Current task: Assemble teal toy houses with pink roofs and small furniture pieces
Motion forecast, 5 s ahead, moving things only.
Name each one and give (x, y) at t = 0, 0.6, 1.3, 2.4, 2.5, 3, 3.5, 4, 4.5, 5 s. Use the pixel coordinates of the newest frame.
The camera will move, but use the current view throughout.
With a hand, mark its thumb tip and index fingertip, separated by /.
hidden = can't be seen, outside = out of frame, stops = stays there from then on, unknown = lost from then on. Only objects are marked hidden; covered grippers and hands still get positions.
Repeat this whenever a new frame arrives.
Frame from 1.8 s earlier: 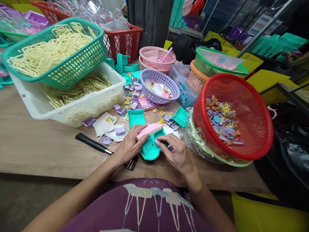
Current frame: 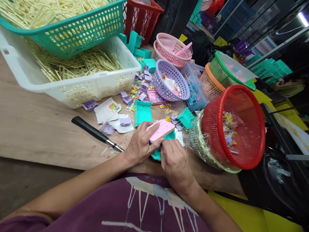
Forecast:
teal toy house with pink roof: (161, 135) (160, 134) (159, 133) (160, 133) (161, 133) (161, 133) (161, 132) (162, 132) (162, 131) (149, 133)
small purple peg piece: hidden (161, 144) (160, 141) (161, 144) (161, 144) (161, 143) hidden hidden hidden (142, 134)
purple toy furniture piece: hidden (172, 151) (172, 150) hidden hidden hidden hidden hidden hidden (170, 131)
left hand: (162, 139)/(161, 124) (157, 135)/(155, 121) (158, 134)/(155, 122) (158, 139)/(155, 122) (158, 141)/(157, 122) (159, 139)/(156, 122) (157, 138)/(156, 123) (160, 142)/(162, 124) (159, 140)/(160, 121) (140, 118)/(140, 119)
right hand: (163, 146)/(160, 153) (159, 145)/(160, 143) (163, 144)/(162, 144) (160, 144)/(162, 149) (161, 145)/(163, 152) (159, 146)/(161, 147) (162, 145)/(159, 151) (157, 147)/(156, 146) (174, 131)/(171, 133) (177, 131)/(173, 125)

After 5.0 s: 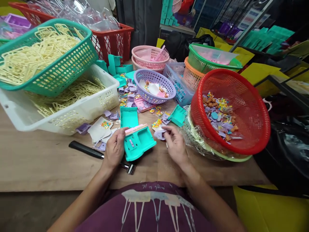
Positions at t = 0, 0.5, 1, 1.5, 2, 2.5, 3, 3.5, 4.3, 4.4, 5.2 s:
teal toy house with pink roof: (139, 141) (137, 141) (146, 138) (146, 139) (147, 141) (149, 142) (152, 145) (152, 145) (155, 145) (156, 148) (155, 150)
small purple peg piece: (132, 144) (130, 143) (146, 143) (148, 148) (149, 151) hidden hidden hidden hidden hidden hidden
purple toy furniture piece: (160, 133) (161, 140) (163, 139) (152, 154) (153, 155) (156, 158) (156, 162) (154, 159) (159, 163) (159, 165) (157, 167)
left hand: (124, 130)/(130, 129) (122, 131)/(128, 129) (137, 136)/(133, 130) (142, 142)/(136, 131) (145, 145)/(139, 134) (151, 153)/(140, 136) (151, 157)/(142, 138) (146, 152)/(139, 137) (156, 160)/(147, 134) (155, 162)/(150, 135) (156, 164)/(146, 137)
right hand: (166, 132)/(161, 128) (165, 142)/(160, 139) (162, 145)/(166, 135) (155, 157)/(153, 149) (154, 160)/(154, 152) (157, 163)/(158, 154) (159, 166)/(159, 157) (156, 164)/(158, 154) (157, 165)/(160, 160) (156, 168)/(159, 162) (155, 169)/(159, 166)

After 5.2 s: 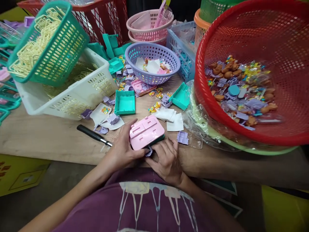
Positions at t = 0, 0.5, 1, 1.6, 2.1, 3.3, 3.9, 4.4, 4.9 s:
teal toy house with pink roof: (147, 134) (147, 134) (146, 133) (147, 133) (143, 132) (145, 126) (141, 127) (134, 121) (132, 122)
purple toy furniture piece: (149, 151) (148, 152) (148, 151) (148, 149) (143, 147) (145, 140) (141, 139) (127, 122) (127, 125)
left hand: (146, 149)/(138, 120) (146, 149)/(140, 122) (145, 148)/(140, 126) (143, 157)/(142, 123) (148, 153)/(132, 120) (144, 124)/(143, 110) (142, 151)/(128, 110) (128, 124)/(125, 101) (128, 129)/(125, 103)
right hand: (146, 154)/(151, 151) (146, 153)/(151, 153) (148, 154)/(150, 151) (144, 155)/(156, 147) (146, 148)/(142, 126) (143, 144)/(148, 141) (145, 141)/(146, 120) (123, 118)/(125, 107) (124, 125)/(124, 108)

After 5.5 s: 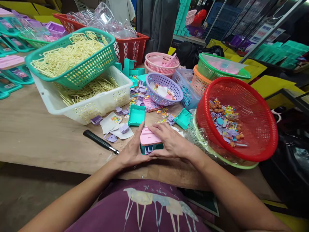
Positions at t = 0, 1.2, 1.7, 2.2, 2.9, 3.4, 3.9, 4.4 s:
teal toy house with pink roof: (151, 139) (150, 133) (157, 137) (157, 137) (155, 137) (156, 137) stops
purple toy furniture piece: (149, 150) (149, 139) (161, 143) (162, 144) (162, 145) (162, 144) (164, 146) (164, 147)
left hand: (155, 157)/(145, 123) (156, 148)/(141, 123) (155, 128)/(149, 123) (160, 134)/(155, 121) (159, 134)/(150, 123) (158, 134)/(149, 124) (162, 135)/(151, 123) (161, 136)/(152, 124)
right hand: (150, 157)/(148, 128) (152, 142)/(152, 122) (157, 144)/(161, 140) (161, 150)/(163, 141) (162, 148)/(164, 142) (162, 148)/(165, 140) (162, 150)/(166, 143) (162, 152)/(165, 144)

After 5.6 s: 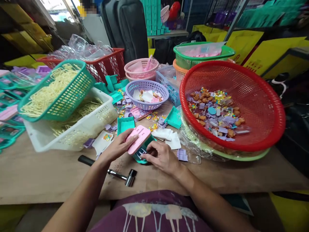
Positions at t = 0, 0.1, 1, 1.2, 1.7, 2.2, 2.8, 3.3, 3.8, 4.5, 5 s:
teal toy house with pink roof: (141, 143) (140, 142) (140, 152) (141, 151) (138, 149) (140, 149) (147, 145) (168, 156) (171, 151) (171, 151) (170, 147)
purple toy furniture piece: (141, 153) (140, 152) (141, 164) (140, 164) (137, 162) (136, 158) (144, 155) (149, 153) (155, 151) (155, 151) (150, 152)
left hand: (138, 135)/(140, 131) (138, 134)/(140, 131) (144, 171)/(131, 136) (144, 166)/(136, 138) (140, 166)/(129, 131) (137, 160)/(130, 132) (146, 153)/(139, 131) (161, 150)/(169, 143) (210, 126)/(212, 130) (204, 120)/(204, 119) (191, 148)/(196, 137)
right hand: (141, 156)/(147, 155) (140, 153)/(146, 153) (144, 168)/(137, 139) (143, 165)/(137, 139) (138, 155)/(136, 133) (137, 157)/(136, 134) (145, 159)/(146, 132) (169, 152)/(168, 147) (210, 126)/(204, 118) (233, 112)/(229, 107) (211, 146)/(209, 138)

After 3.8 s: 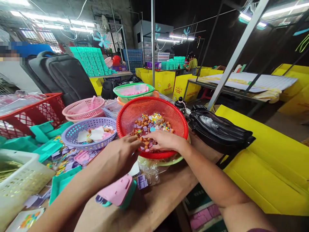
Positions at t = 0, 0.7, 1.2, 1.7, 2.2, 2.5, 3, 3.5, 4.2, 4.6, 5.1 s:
teal toy house with pink roof: (117, 192) (117, 192) (115, 186) (111, 183) (105, 181) (105, 179) (113, 178) (114, 178) (115, 177) (117, 175) (117, 175)
purple toy furniture piece: (101, 200) (101, 200) (97, 204) (92, 207) (89, 196) (90, 192) (98, 187) (101, 190) (102, 193) (104, 192) (106, 189)
tiny pink round toy piece: hidden hidden (137, 165) (130, 184) (125, 197) (123, 203) (124, 204) (104, 189) (103, 192) (105, 189) (108, 186)
left hand: (140, 150)/(145, 151) (147, 141)/(148, 141) (125, 178)/(130, 165) (104, 191)/(106, 168) (93, 174)/(95, 167) (93, 169)/(100, 166) (97, 166)/(106, 166) (101, 167)/(106, 165) (103, 170)/(106, 168) (104, 171)/(106, 168) (106, 174)/(103, 168)
right hand: (152, 145)/(146, 141) (162, 129)/(160, 126) (136, 169)/(132, 163) (121, 219)/(116, 223) (125, 205)/(119, 206) (124, 206)/(124, 209) (127, 201)/(126, 208) (107, 188)/(102, 189) (110, 194)/(98, 196) (112, 194)/(100, 197) (114, 189)/(109, 191)

